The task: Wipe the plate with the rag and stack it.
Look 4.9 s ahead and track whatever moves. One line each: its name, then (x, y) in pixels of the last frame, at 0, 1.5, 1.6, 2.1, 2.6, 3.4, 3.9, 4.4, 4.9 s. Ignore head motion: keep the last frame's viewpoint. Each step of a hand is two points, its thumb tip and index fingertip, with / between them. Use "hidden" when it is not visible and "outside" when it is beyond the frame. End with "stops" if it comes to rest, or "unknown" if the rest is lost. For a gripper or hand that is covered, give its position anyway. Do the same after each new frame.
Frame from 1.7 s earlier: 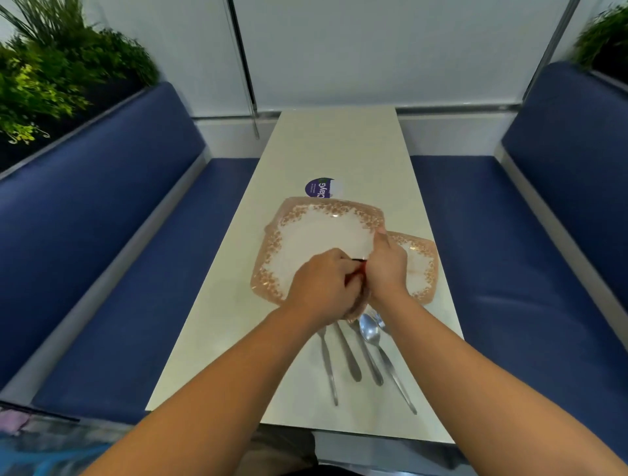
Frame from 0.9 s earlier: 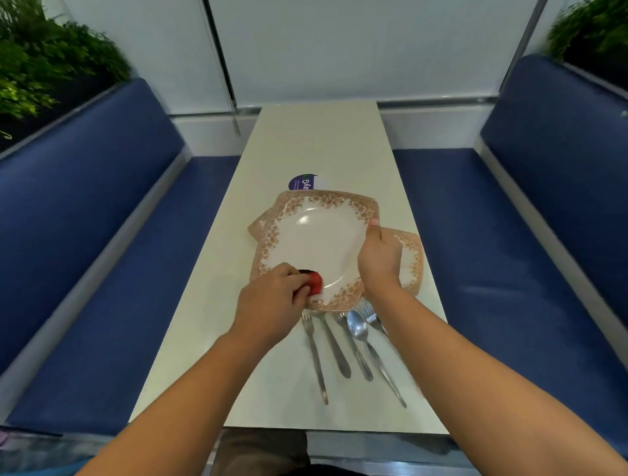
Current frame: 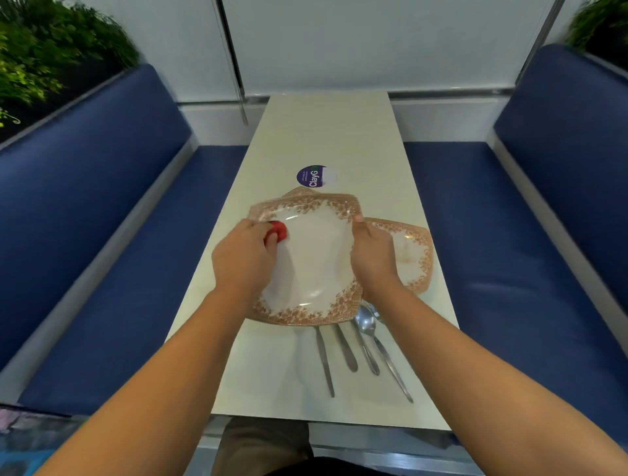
red and black rag: (276, 232) (291, 257) (274, 247) (170, 289) (161, 308) (234, 243) (268, 206) (265, 209) (266, 203)
square white plate with tan floral rim: (303, 259) (246, 285) (232, 301) (231, 322) (230, 327) stops
left hand: (269, 229)/(272, 224) (285, 253)/(286, 250) (267, 244)/(267, 241) (161, 269)/(164, 266) (150, 287)/(150, 286) (229, 227)/(226, 224) (264, 195)/(264, 193) (260, 195)/(262, 194) (261, 192)/(259, 188)
right hand: (359, 215)/(361, 245) (299, 246)/(288, 264) (289, 255)/(278, 278) (275, 280)/(270, 302) (274, 293)/(270, 304) (284, 248)/(292, 250) (322, 183)/(327, 186) (325, 189)/(324, 193) (328, 185)/(329, 205)

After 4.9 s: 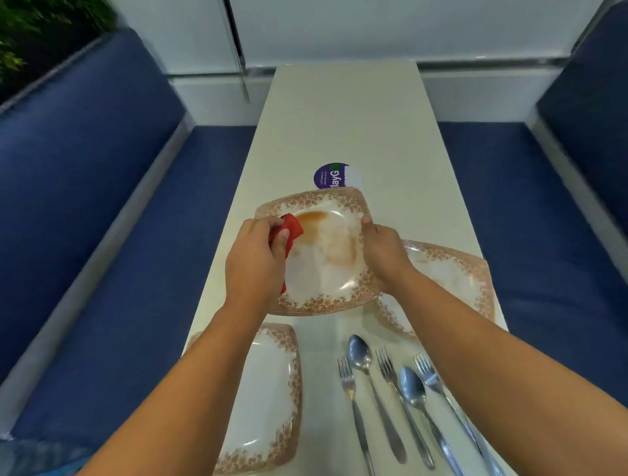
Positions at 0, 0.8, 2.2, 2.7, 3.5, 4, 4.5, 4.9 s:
red and black rag: (286, 240) (314, 310) (338, 284) (358, 265) (355, 321) (328, 277) (336, 257) (395, 332)
square white plate with tan floral rim: (317, 251) (341, 321) (366, 293) (341, 312) (372, 295) (358, 299) (332, 331) (327, 327)
left hand: (280, 228)/(277, 219) (312, 304)/(309, 294) (339, 281)/(337, 271) (354, 266)/(352, 259) (352, 327)/(352, 320) (322, 277)/(320, 274) (330, 260)/(329, 259) (387, 336)/(388, 330)
right hand: (367, 213)/(370, 243) (423, 287)/(423, 336) (458, 271)/(434, 307) (434, 280)/(422, 323) (463, 272)/(449, 311) (448, 271)/(435, 309) (418, 294)/(425, 343) (414, 294)/(398, 336)

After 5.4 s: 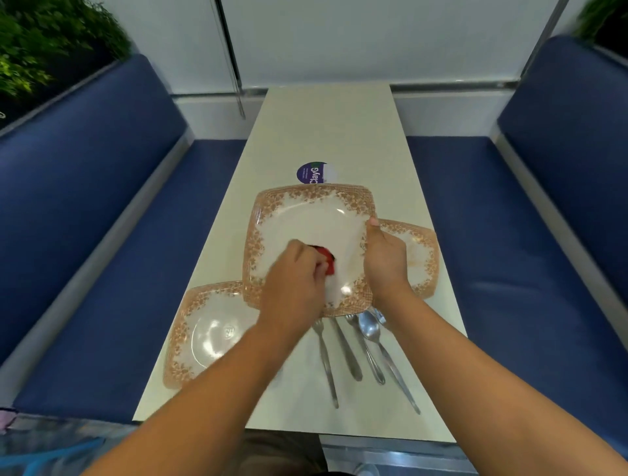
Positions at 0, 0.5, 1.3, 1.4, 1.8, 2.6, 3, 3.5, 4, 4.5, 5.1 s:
red and black rag: (324, 260) (283, 221) (263, 249) (263, 271) (302, 276) (192, 290) (159, 305) (174, 303) (198, 295) (278, 254) (328, 237)
square white plate with tan floral rim: (310, 248) (304, 265) (285, 288) (285, 288) (251, 305) (235, 308) (222, 326) (228, 325) (229, 330) (224, 325) (224, 325)
left hand: (319, 263)/(319, 261) (278, 223)/(278, 223) (257, 249)/(257, 248) (258, 272)/(259, 272) (295, 276)/(296, 272) (187, 290)/(189, 289) (156, 304)/(155, 303) (172, 300)/(169, 300) (194, 294)/(193, 293) (276, 252)/(275, 250) (326, 236)/(323, 236)
right hand: (373, 219)/(365, 248) (364, 229)/(368, 263) (338, 247)/(327, 273) (344, 247)/(331, 266) (310, 265)/(295, 292) (286, 269)/(280, 289) (273, 284)/(267, 304) (279, 289)/(275, 306) (277, 299)/(279, 312) (330, 245)/(338, 242) (439, 260)/(440, 263)

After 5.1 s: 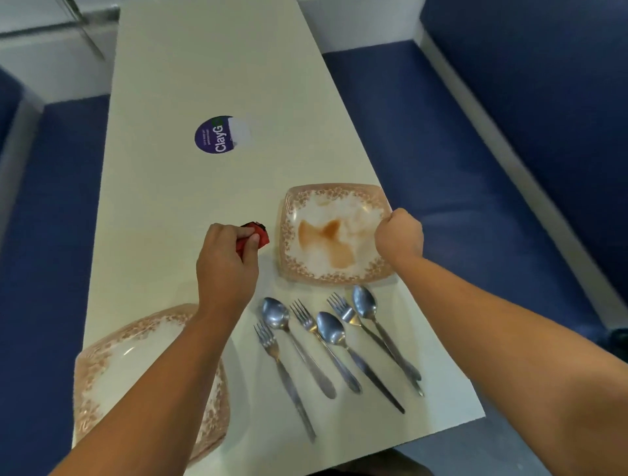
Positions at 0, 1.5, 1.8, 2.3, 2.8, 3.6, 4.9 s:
red and black rag: (253, 237) (264, 257) (320, 313) (335, 327) (341, 342) (247, 281) (339, 314)
square white plate with tan floral rim: (336, 234) (256, 316) (286, 294) (287, 294) (298, 278) (288, 292) (268, 278)
left hand: (250, 236)/(246, 235) (253, 253)/(254, 245) (318, 314)/(321, 304) (332, 329)/(337, 319) (333, 345)/(340, 335) (237, 287)/(239, 281) (331, 325)/(341, 314)
right hand: (392, 223)/(393, 225) (329, 263)/(335, 304) (365, 246)/(373, 285) (371, 249)/(377, 292) (386, 239)/(398, 281) (371, 252)/(380, 299) (359, 238)/(354, 283)

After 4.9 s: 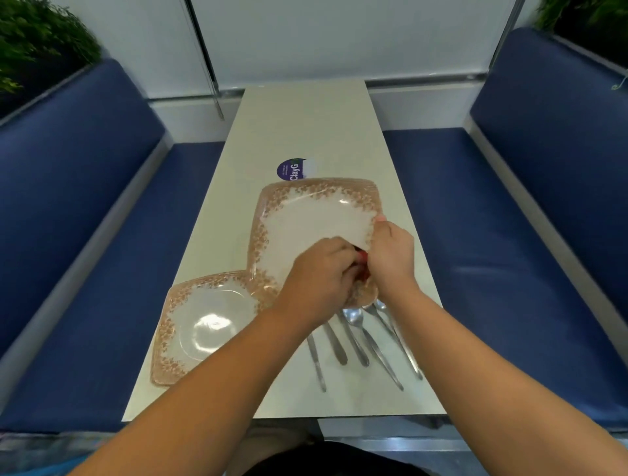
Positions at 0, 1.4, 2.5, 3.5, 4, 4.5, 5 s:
red and black rag: (360, 262) (337, 220) (250, 256) (218, 306) (160, 306) (173, 326) (194, 325)
square white plate with tan floral rim: (316, 243) (287, 265) (283, 261) (222, 305) (218, 318) stops
left hand: (353, 268)/(362, 264) (328, 220)/(331, 220) (245, 257)/(249, 254) (213, 303)/(218, 302) (154, 296)/(161, 294) (168, 320)/(169, 316) (183, 324)/(184, 319)
right hand: (381, 218)/(373, 242) (353, 232)/(348, 255) (337, 226)/(336, 248) (279, 264)/(269, 288) (272, 276)/(264, 287) (268, 280)/(266, 294) (261, 296)/(267, 299)

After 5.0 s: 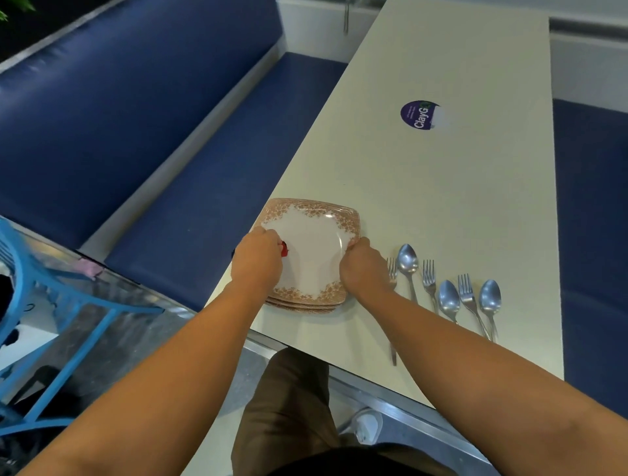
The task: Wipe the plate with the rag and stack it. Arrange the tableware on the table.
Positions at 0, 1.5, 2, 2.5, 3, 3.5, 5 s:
red and black rag: (282, 249) (324, 223) (283, 263) (335, 242) (297, 246) (384, 180) (360, 168)
left hand: (273, 244)/(274, 240) (319, 221)/(322, 223) (276, 260)/(281, 261) (329, 240)/(335, 243) (298, 233)/(303, 236) (378, 141)/(389, 136) (347, 144)/(345, 145)
right hand: (355, 246)/(357, 250) (355, 245)/(354, 251) (355, 248)/(354, 251) (354, 250)/(356, 252) (358, 237)/(366, 244) (391, 149)/(385, 146) (385, 152)/(389, 155)

